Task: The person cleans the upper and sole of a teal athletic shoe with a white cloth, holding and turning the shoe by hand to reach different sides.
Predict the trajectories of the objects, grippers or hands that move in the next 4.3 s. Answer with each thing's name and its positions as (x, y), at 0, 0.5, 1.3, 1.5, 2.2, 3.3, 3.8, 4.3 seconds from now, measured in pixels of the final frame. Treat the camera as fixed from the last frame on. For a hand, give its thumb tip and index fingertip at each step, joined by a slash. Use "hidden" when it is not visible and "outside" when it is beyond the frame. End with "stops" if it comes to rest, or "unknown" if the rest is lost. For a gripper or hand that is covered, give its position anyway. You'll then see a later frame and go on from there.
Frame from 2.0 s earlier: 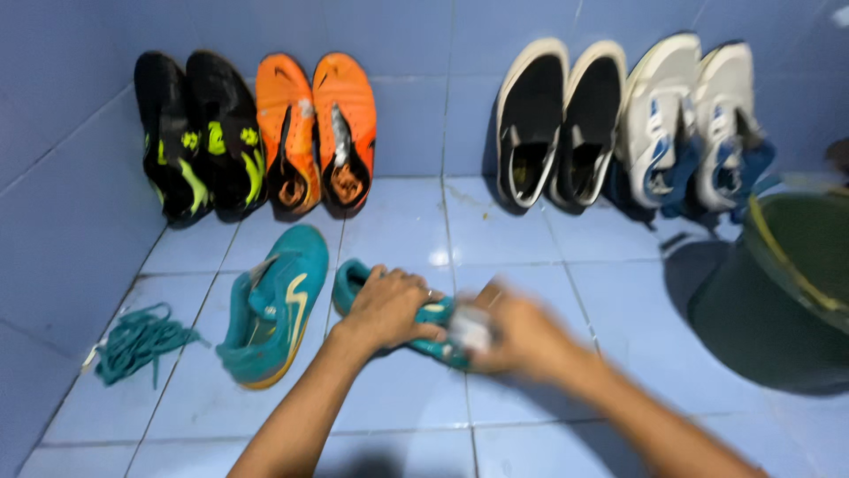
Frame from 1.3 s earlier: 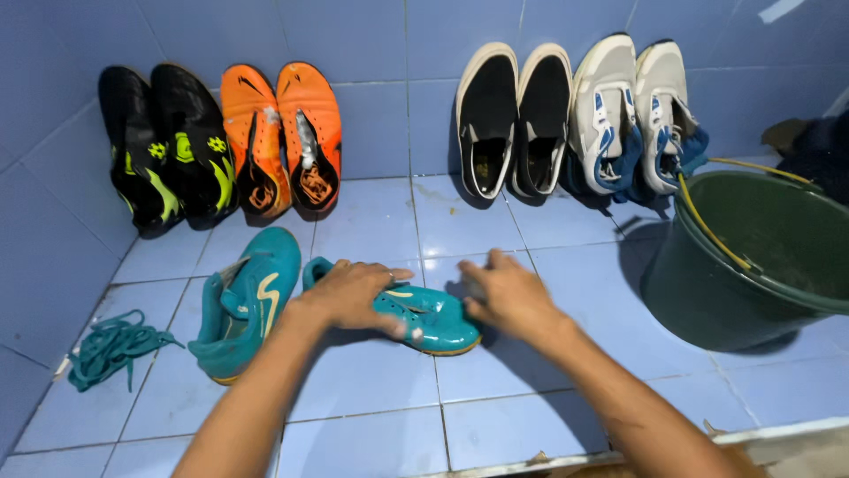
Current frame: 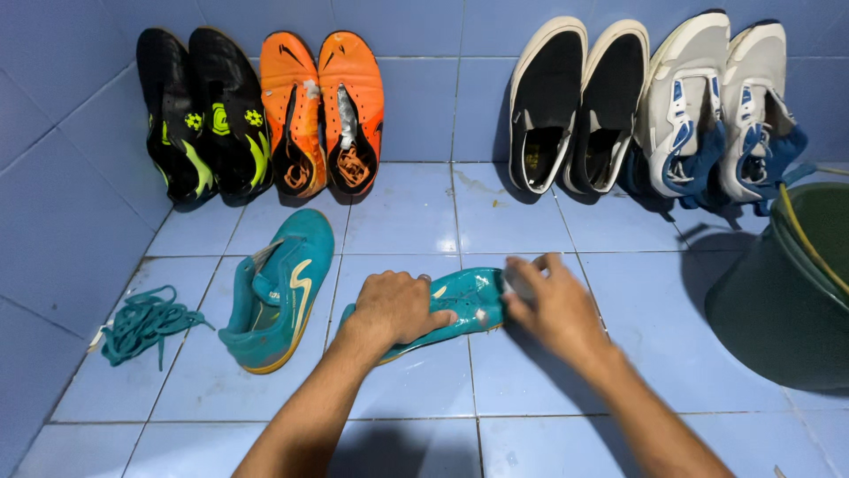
small white scrubbing brush: (517, 284) (516, 277) (495, 271) (500, 273) (521, 290) (503, 263) stops
right hand: (512, 301)/(508, 265) (514, 294)/(504, 256) (496, 296)/(483, 265) (501, 292)/(488, 262) (519, 313)/(508, 274) (507, 282)/(491, 249) stops

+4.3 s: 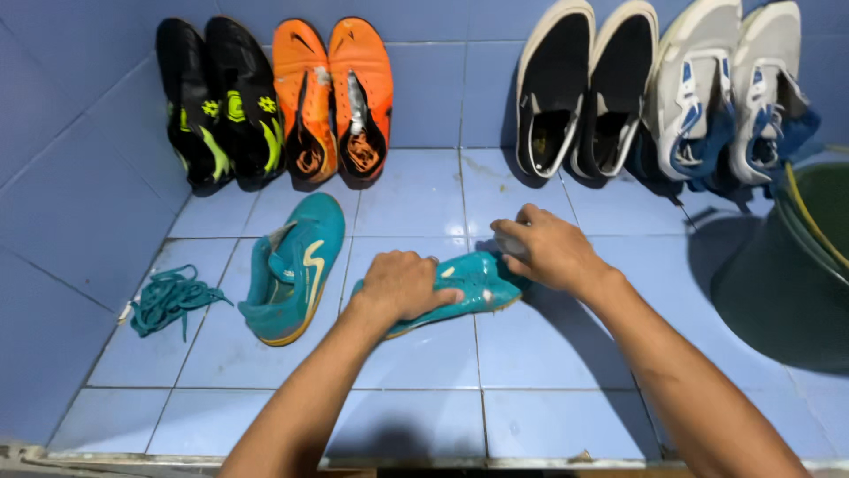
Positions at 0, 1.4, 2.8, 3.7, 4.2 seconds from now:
teal athletic shoe with yellow sole: (439, 291) (440, 290) (440, 321) stops
small white scrubbing brush: (511, 244) (542, 261) (541, 252) (562, 256) (563, 253)
left hand: (462, 294)/(428, 274) (465, 297)/(427, 268) (399, 312)/(369, 331) (398, 337)/(363, 346) (396, 338)/(358, 341)
right hand: (509, 262)/(497, 230) (540, 286)/(529, 251) (529, 263)/(526, 222) (552, 271)/(547, 229) (551, 268)/(546, 230)

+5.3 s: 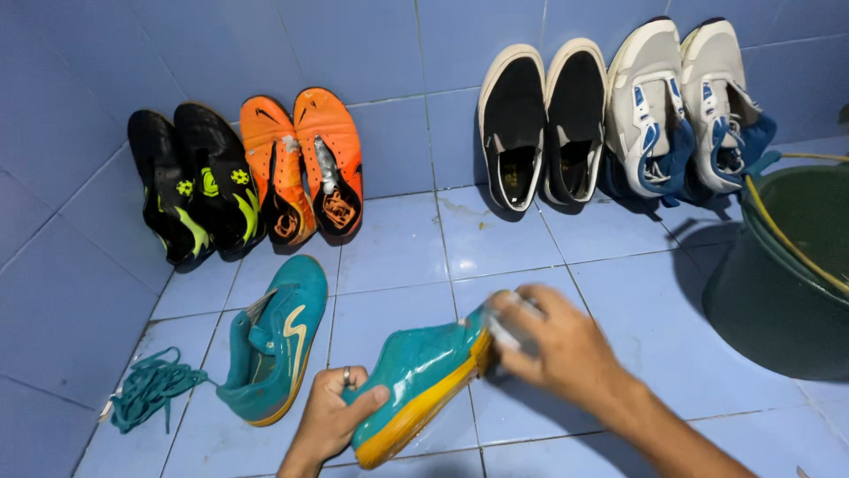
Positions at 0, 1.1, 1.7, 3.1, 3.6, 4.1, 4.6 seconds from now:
teal athletic shoe with yellow sole: (419, 377) (422, 367) (404, 320) (410, 334) (412, 318) stops
small white scrubbing brush: (511, 324) (475, 331) (516, 316) (528, 316) (530, 315) (484, 328) (526, 325)
left hand: (387, 388)/(352, 406) (382, 356)/(358, 387) (362, 351)/(318, 310) (353, 332)/(332, 318) (356, 308)/(333, 291) (360, 300)/(338, 296) (361, 300)/(340, 297)
right hand: (503, 345)/(493, 299) (466, 356)/(463, 311) (500, 328)/(503, 283) (520, 330)/(527, 286) (520, 329)/(524, 285) (479, 353)/(475, 309) (515, 342)/(507, 297)

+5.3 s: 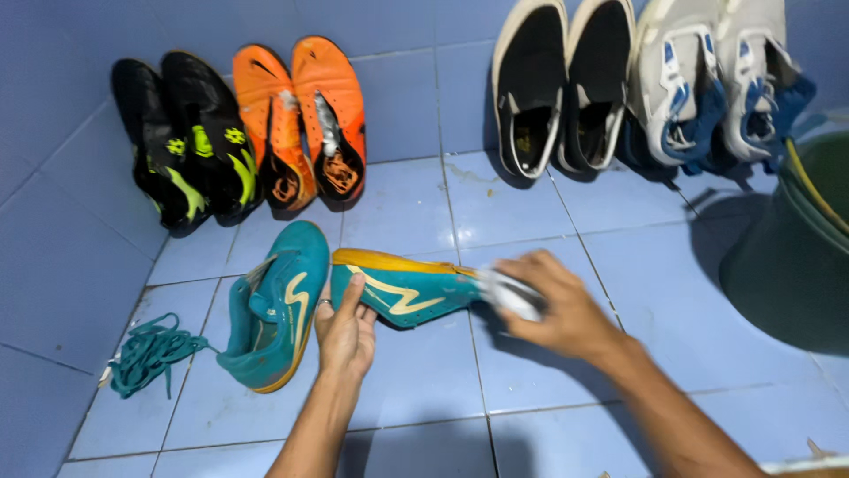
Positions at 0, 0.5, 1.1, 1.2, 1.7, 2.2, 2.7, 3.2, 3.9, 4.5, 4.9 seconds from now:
teal athletic shoe with yellow sole: (411, 287) (413, 285) (415, 285) (414, 286) (414, 285) (412, 284) (422, 288) (425, 292) (429, 290) (422, 296) (419, 297)
small white scrubbing brush: (512, 293) (533, 294) (473, 282) (474, 277) (492, 276) (469, 272) (415, 260) (393, 256) (415, 266) (369, 258) (354, 252)
left hand: (362, 269)/(337, 266) (362, 269)/(339, 265) (366, 272)/(346, 266) (365, 271)/(344, 266) (366, 267)/(342, 263) (370, 267)/(343, 260) (378, 272)/(348, 259) stops
right hand: (502, 315)/(496, 268) (529, 318)/(517, 268) (468, 301)/(452, 258) (465, 295)/(448, 255) (490, 296)/(470, 258) (465, 292)/(443, 256) (413, 292)/(389, 252) (398, 292)/(374, 254) (424, 296)/(393, 261) (374, 293)/(342, 254) (366, 288)/(336, 259)

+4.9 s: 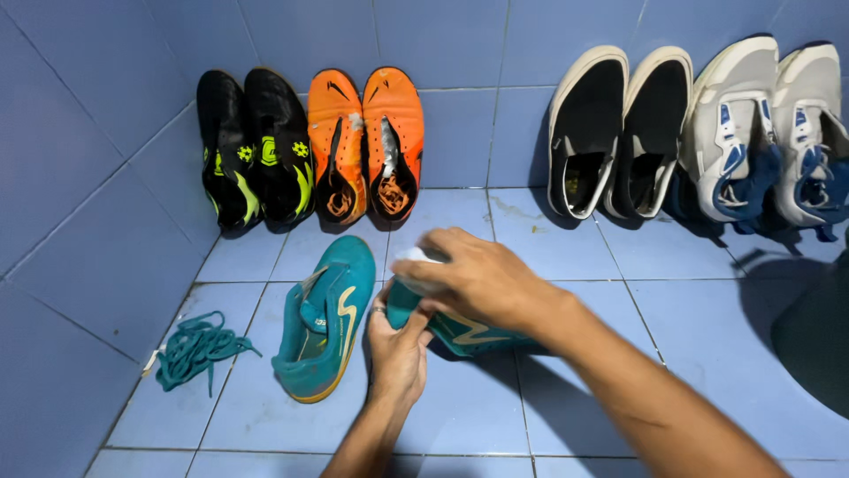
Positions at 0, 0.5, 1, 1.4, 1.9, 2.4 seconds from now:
teal athletic shoe with yellow sole: (468, 321) (478, 309) (478, 306) (481, 310) (473, 311) (472, 319)
small white scrubbing brush: (419, 270) (472, 220) (479, 240) (479, 264) (542, 305) (448, 280)
right hand: (426, 307)/(402, 274) (470, 252)/(449, 229) (467, 265)/(456, 223) (473, 281)/(458, 247) (548, 337)/(514, 292) (447, 314)/(420, 274)

